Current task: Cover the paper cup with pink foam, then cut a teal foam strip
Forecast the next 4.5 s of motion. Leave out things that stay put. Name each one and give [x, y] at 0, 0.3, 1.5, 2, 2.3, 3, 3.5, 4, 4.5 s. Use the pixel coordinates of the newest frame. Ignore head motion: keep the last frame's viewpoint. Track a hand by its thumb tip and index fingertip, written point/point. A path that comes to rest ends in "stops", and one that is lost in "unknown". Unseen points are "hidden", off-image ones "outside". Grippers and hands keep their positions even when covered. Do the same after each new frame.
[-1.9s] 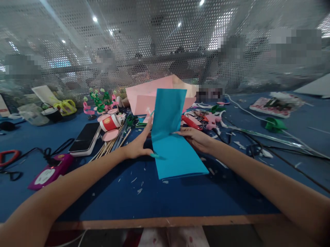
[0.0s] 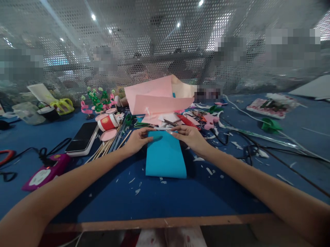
teal foam sheet: [166, 154] [165, 155] [166, 153] [166, 154] [165, 153] [165, 153] [167, 153] [176, 160] [177, 172]
left hand: [157, 138]/[157, 131] [154, 135]/[155, 131] [152, 133]/[154, 130] [152, 134]/[155, 131] [151, 133]/[154, 130] [152, 133]/[154, 129] [153, 133]/[154, 130] [157, 142]/[158, 134] [160, 152]/[163, 137]
right hand: [169, 133]/[170, 132] [168, 136]/[169, 134] [171, 135]/[168, 130] [171, 134]/[169, 131] [171, 135]/[169, 129] [171, 136]/[170, 127] [172, 134]/[171, 128] [172, 133]/[174, 132] [166, 142]/[167, 137]

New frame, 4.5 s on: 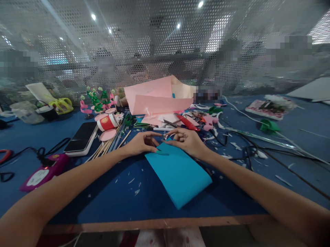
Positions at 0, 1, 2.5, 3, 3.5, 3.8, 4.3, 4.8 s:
teal foam sheet: [177, 172] [173, 162] [168, 128] stops
left hand: [160, 153]/[163, 137] [157, 139]/[155, 136] [136, 122]/[137, 119] stops
right hand: [166, 143]/[167, 137] [184, 148]/[164, 130] unknown

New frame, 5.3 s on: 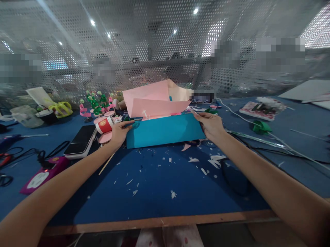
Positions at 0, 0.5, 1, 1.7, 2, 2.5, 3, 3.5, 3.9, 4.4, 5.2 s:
teal foam sheet: [165, 131] [166, 130] [164, 162] [159, 167] [160, 168] [160, 167] [160, 164] [160, 166] stops
left hand: [133, 125]/[134, 121] [132, 124]/[135, 120] [117, 166]/[128, 157] [111, 188]/[127, 180] [116, 189]/[127, 176] [128, 185]/[136, 182] [146, 188]/[151, 184] [145, 189]/[163, 180] [148, 186]/[158, 166] [149, 182]/[152, 158] [151, 181]/[153, 157]
right hand: [191, 114]/[196, 114] [193, 112]/[200, 114] [214, 162]/[216, 162] [209, 174]/[209, 179] [207, 177]/[206, 180] [171, 187]/[186, 188] [161, 183]/[176, 183] [165, 179]/[156, 163] [164, 174]/[152, 156] [163, 172]/[155, 152] [168, 170]/[164, 146]

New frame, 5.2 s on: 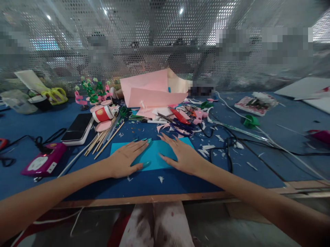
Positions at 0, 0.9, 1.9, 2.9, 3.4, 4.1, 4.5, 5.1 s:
teal foam sheet: [154, 154] [150, 155] [160, 135] [159, 117] [157, 120] [154, 133] stops
left hand: [145, 166]/[148, 145] [123, 166]/[121, 140] [144, 97]/[146, 81] [150, 128]/[150, 130] [153, 125]/[148, 125] [150, 123]/[149, 112] [149, 122]/[149, 118] [149, 123]/[148, 117]
right hand: [161, 157]/[159, 135] [173, 151]/[178, 125] [154, 124]/[157, 123] [164, 118]/[164, 110] [172, 112]/[161, 111] [159, 119]/[159, 121] [158, 124]/[160, 124] [162, 119]/[163, 121]

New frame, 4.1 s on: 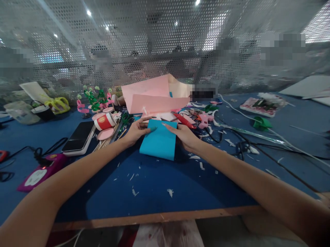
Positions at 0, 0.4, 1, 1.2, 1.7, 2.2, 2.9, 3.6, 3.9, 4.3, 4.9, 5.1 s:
right hand: [164, 125]/[163, 126] [163, 130]/[165, 130] [167, 125]/[168, 127] [167, 124]/[168, 127] [168, 123]/[169, 129] [168, 124]/[169, 127] [168, 125]/[166, 123] [169, 125]/[167, 123] [168, 125]/[166, 123] [169, 125]/[166, 123] [168, 126]/[165, 123] [167, 126]/[166, 119]

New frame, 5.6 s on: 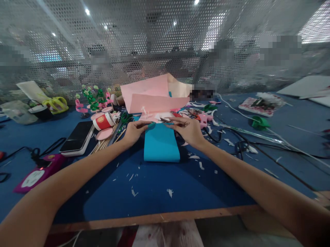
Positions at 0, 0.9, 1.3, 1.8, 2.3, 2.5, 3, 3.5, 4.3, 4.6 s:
teal foam sheet: [161, 143] [162, 143] [162, 143] [162, 143] [161, 143] [161, 134] [154, 123] [149, 142] [149, 152] [149, 152]
left hand: [150, 126]/[152, 123] [150, 127]/[152, 124] [150, 126]/[152, 124] [150, 127]/[152, 124] [150, 126]/[151, 125] [149, 117]/[149, 117] [140, 113]/[138, 115] [144, 155]/[138, 157] [141, 171]/[149, 166] [137, 177]/[150, 173]
right hand: [168, 125]/[166, 118] [167, 125]/[165, 123] [167, 125]/[165, 124] [168, 125]/[167, 126] [167, 123]/[168, 127] [167, 113]/[168, 118] [166, 111]/[164, 114] [163, 152]/[164, 155] [170, 164]/[162, 171] [167, 173]/[157, 169]

